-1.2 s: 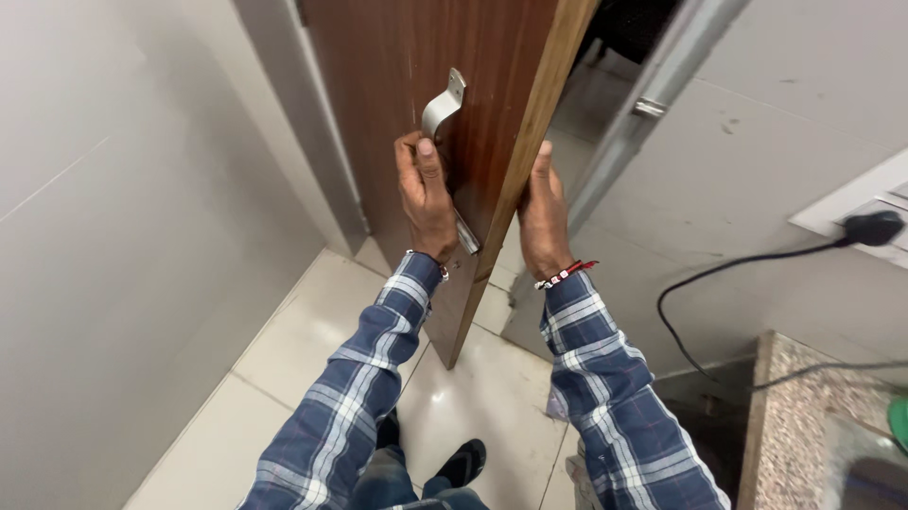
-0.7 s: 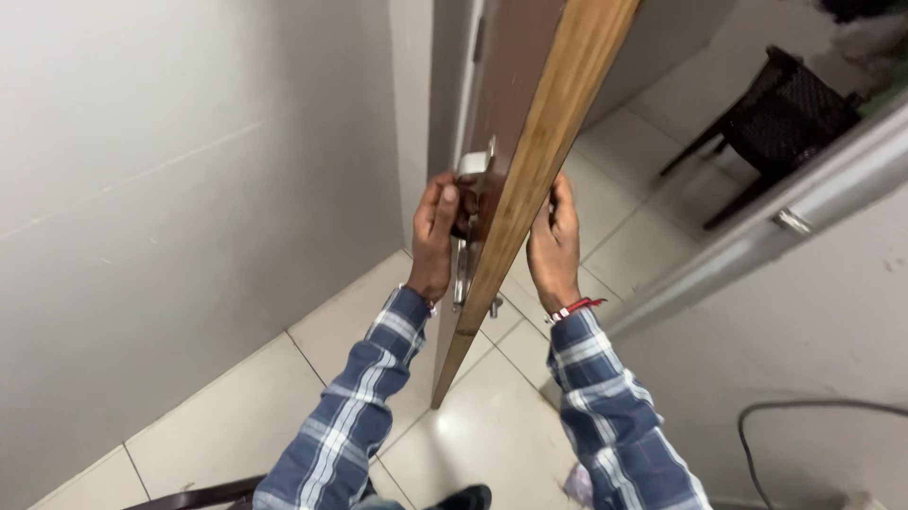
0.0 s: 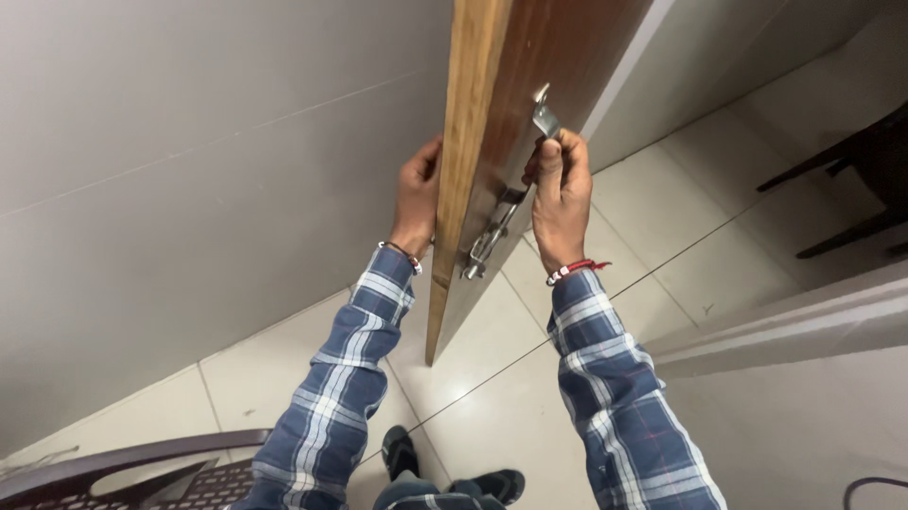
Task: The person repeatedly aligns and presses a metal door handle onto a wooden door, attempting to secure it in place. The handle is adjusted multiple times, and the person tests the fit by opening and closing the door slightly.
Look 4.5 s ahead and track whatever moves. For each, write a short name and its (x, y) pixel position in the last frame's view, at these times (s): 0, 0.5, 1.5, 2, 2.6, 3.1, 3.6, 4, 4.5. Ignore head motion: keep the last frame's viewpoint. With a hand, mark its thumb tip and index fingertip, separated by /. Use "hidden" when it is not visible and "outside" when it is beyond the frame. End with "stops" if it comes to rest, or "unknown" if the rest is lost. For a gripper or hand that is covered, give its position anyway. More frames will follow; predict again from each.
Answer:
brown wooden door with metal handles: (511, 156) (452, 128) (468, 78) (450, 89) (475, 109) (509, 136) (697, 161) (816, 157) (886, 148)
left hand: (447, 148)/(455, 140) (402, 45)/outside outside unknown
right hand: (548, 141)/(539, 143) (468, 103)/(471, 112) (388, 46)/(399, 62) (382, 53)/(393, 59) (417, 86)/(430, 87) (520, 159)/(520, 156) (653, 233)/(670, 208) (820, 329)/(805, 301) outside

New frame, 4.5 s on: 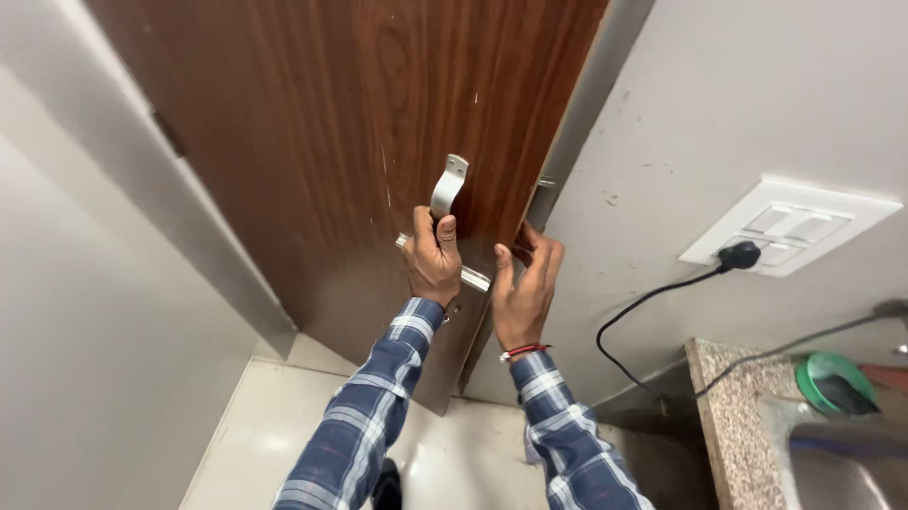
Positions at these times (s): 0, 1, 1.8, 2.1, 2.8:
brown wooden door with metal handles: (376, 163) (387, 111) (391, 114) (390, 115) (379, 174)
left hand: (449, 216)/(440, 222) (499, 144)/(501, 159) (505, 130)/(505, 147) (502, 131)/(502, 149) (488, 177)/(477, 185)
right hand: (498, 250)/(524, 232) (476, 234)/(495, 194) (480, 240)/(490, 225) (484, 245)/(489, 233) (476, 289)/(478, 262)

